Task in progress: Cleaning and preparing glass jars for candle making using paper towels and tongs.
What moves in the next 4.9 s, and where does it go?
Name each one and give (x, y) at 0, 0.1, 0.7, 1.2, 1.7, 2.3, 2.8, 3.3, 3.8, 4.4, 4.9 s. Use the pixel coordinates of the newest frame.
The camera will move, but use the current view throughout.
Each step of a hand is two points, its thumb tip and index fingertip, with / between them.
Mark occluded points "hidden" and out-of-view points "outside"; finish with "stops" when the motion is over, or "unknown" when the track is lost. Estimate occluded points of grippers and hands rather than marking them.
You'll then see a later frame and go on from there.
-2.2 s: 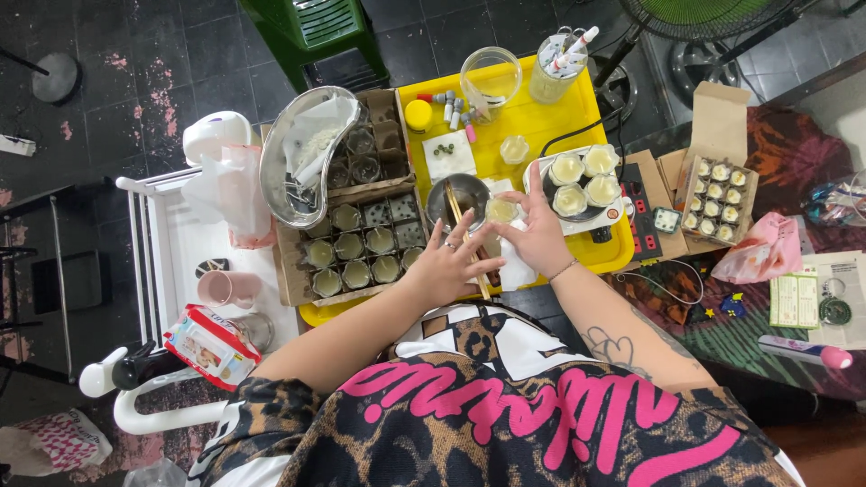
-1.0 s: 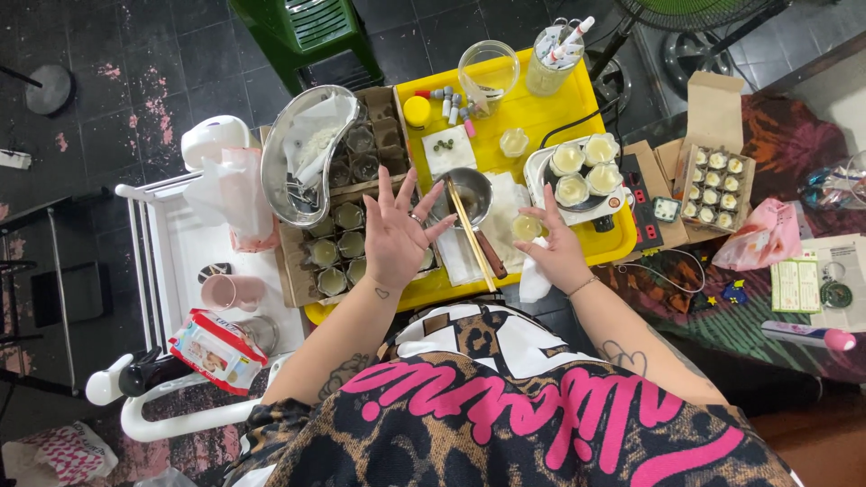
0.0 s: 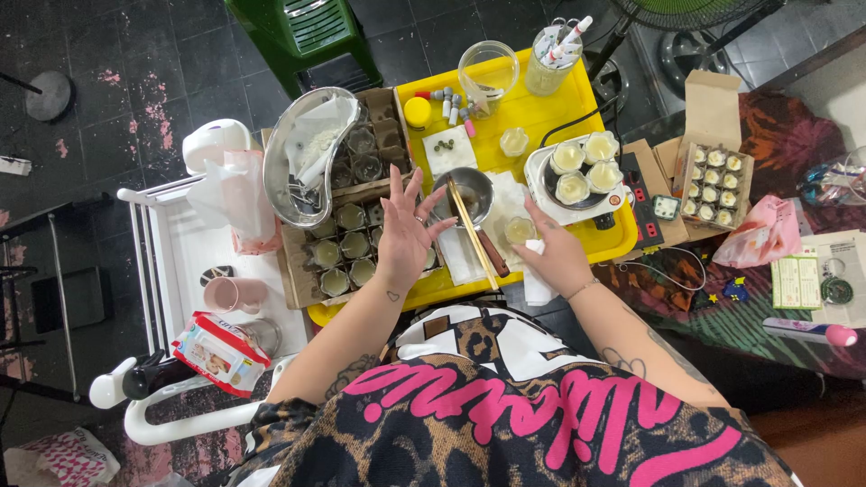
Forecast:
crumpled white paper towel: (537, 281) (533, 280) (502, 303) (495, 306) (493, 302) (497, 304) (551, 305) (552, 286) (553, 271) (535, 287) (515, 305)
wooden tongs: (472, 235) (472, 235) (472, 235) (472, 235) (472, 235) (472, 235) (472, 235) (473, 216) (477, 216) (463, 216) (440, 212)
small steel pot with wooden handle: (463, 198) (463, 198) (463, 198) (463, 198) (463, 198) (463, 198) (463, 198) (474, 201) (483, 204) (475, 202) (470, 202)
left hand: (381, 198)/(393, 167) (380, 198)/(393, 164) (383, 206)/(394, 154) (399, 215)/(397, 155) (410, 227)/(396, 158) (417, 243)/(396, 166) (370, 238)/(361, 170) (364, 242)/(353, 175) (364, 239)/(353, 175) (364, 238)/(356, 173) (350, 227)/(372, 167)
right hand: (515, 249)/(527, 197) (522, 239)/(526, 207) (474, 256)/(469, 206) (470, 256)/(469, 203) (471, 255)/(476, 196) (471, 257)/(463, 211) (514, 252)/(500, 215) (485, 263)/(479, 210) (494, 272)/(500, 265) (496, 263)/(480, 226) (484, 254)/(480, 194)

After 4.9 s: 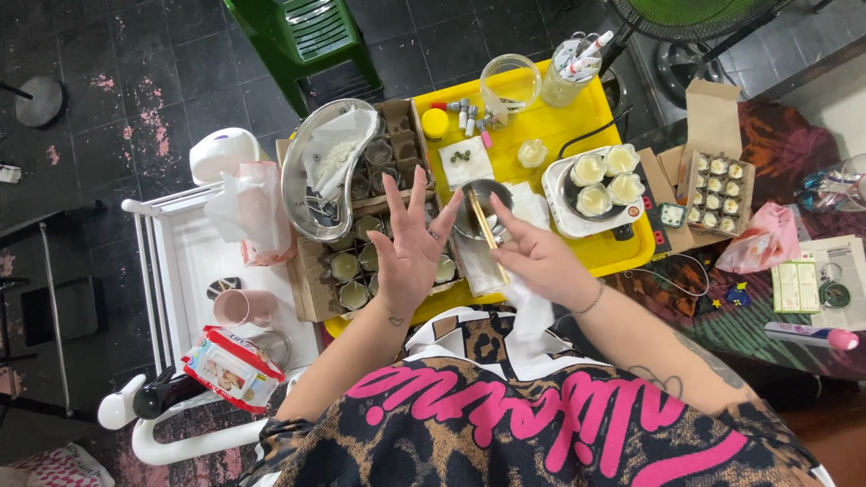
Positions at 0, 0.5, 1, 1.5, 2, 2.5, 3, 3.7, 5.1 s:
crumpled white paper towel: (529, 311) (501, 312) (499, 311) (508, 306) (526, 307) (513, 314) (545, 315) (529, 317) (570, 279)
left hand: (367, 234)/(387, 175) (415, 252)/(419, 183) (451, 284)/(423, 203) (452, 298)/(423, 217) (435, 286)/(419, 212) (451, 284)/(438, 211) (463, 287)/(446, 229) (464, 288)/(439, 231) (486, 255)/(490, 244)
right hand: (497, 260)/(492, 200) (475, 258)/(483, 191) (479, 258)/(488, 196) (485, 252)/(471, 208) (503, 256)/(481, 205) (493, 254)/(469, 205) (515, 253)/(478, 222) (511, 258)/(485, 202) (583, 240)/(630, 174)

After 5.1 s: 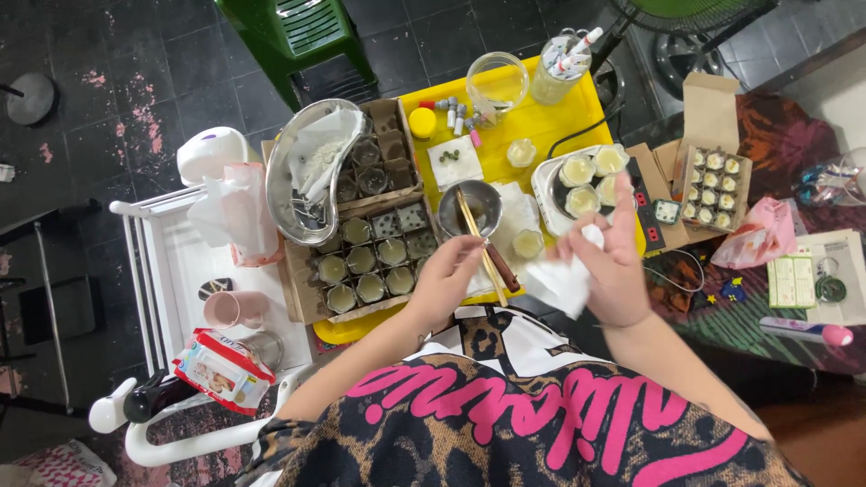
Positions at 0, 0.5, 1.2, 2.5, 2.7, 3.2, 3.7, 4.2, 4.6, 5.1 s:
crumpled white paper towel: (560, 279) (484, 247) (456, 274) (474, 275) (474, 274) (472, 273) (468, 269) stops
wooden tongs: (480, 245) (480, 245) (480, 245) (439, 209) (440, 210) (438, 209) stops
small steel pot with wooden handle: (470, 211) (470, 211) (470, 211) (450, 201) (451, 201) (448, 201) stops
left hand: (478, 254)/(482, 243) (496, 257)/(492, 215) (461, 265)/(467, 259) (476, 262)/(485, 257) (476, 264)/(485, 257) (476, 262)/(484, 255) (471, 254)/(481, 250) stops
right hand: (573, 240)/(620, 173) (500, 260)/(557, 201) (503, 245)/(499, 193) (489, 245)/(483, 209) (491, 254)/(483, 214) (521, 224)/(502, 186) (501, 226)/(486, 193) (502, 241)/(483, 203) (494, 238)/(471, 199) (500, 218)/(466, 186)

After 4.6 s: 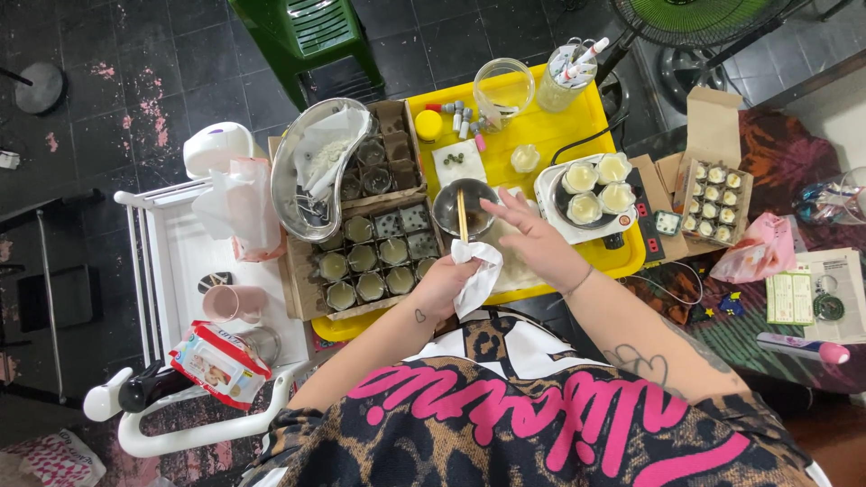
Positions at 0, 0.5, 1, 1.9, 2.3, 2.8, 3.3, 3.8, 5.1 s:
left hand: (479, 259)/(488, 256) (478, 257)/(486, 255) (479, 257)/(488, 254) (480, 261)/(489, 265) (478, 258)/(489, 264) (470, 242)/(487, 243) stops
right hand: (505, 245)/(483, 204) (510, 224)/(477, 191) (527, 228)/(501, 203) (522, 224)/(503, 188) (522, 221)/(491, 194) (524, 218)/(485, 197) (530, 220)/(507, 200) (503, 246)/(496, 212) (517, 216)/(497, 186)

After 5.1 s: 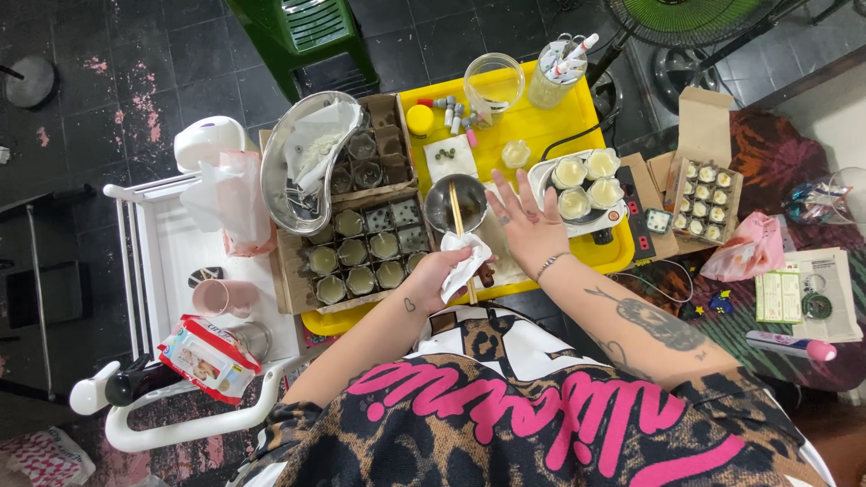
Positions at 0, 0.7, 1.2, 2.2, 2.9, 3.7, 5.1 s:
crumpled white paper towel: (464, 262) (465, 277) (495, 255) (541, 257) (511, 296) (531, 250) (572, 314)
wooden tongs: (457, 219) (462, 223) (487, 252) stops
small steel pot with wooden handle: (456, 204) (462, 209) (477, 210) stops
left hand: (469, 248)/(488, 250) (474, 264)/(485, 270) (487, 251)/(486, 193) (415, 210)/(459, 176) (392, 225)/(457, 185) (445, 262)/(490, 191) (515, 266)/(521, 243)
right hand: (516, 220)/(496, 189) (540, 227)/(510, 218) (502, 261)/(486, 238) (551, 253)/(580, 249) (529, 310)/(507, 300) (578, 220)/(518, 212) (587, 287)/(585, 298)

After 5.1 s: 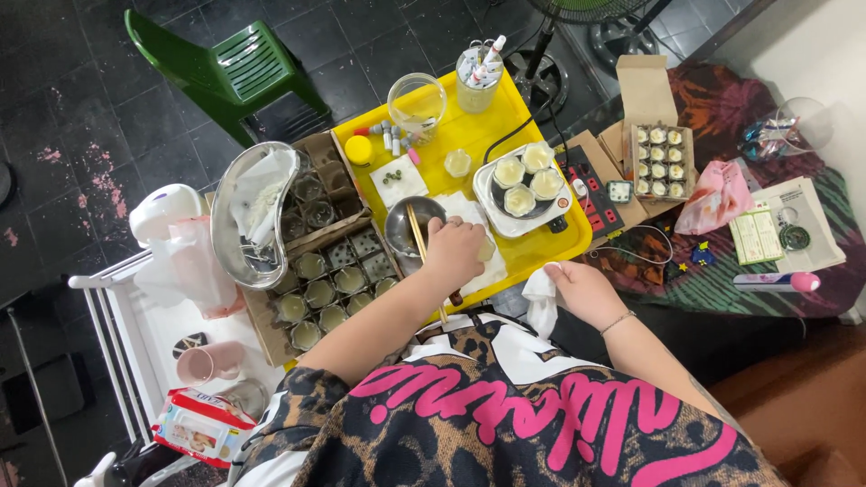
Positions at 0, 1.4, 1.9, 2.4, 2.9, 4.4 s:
small glass jar with pale wax: (482, 248) (482, 256) (471, 270) (434, 236) (431, 238) (424, 232)
crumpled white paper towel: (540, 299) (498, 278) (493, 299) (500, 329) (486, 327) (481, 337)
left hand: (474, 265)/(475, 242) (463, 285)/(465, 222) (464, 302)/(478, 254) (453, 253)/(422, 220) (448, 247)/(415, 223) (448, 241)/(407, 225)
right hand: (547, 270)/(549, 281) (493, 224)/(464, 233) (484, 247)/(458, 252) (479, 298)/(463, 232) (459, 301)/(452, 224) (472, 296)/(452, 219)

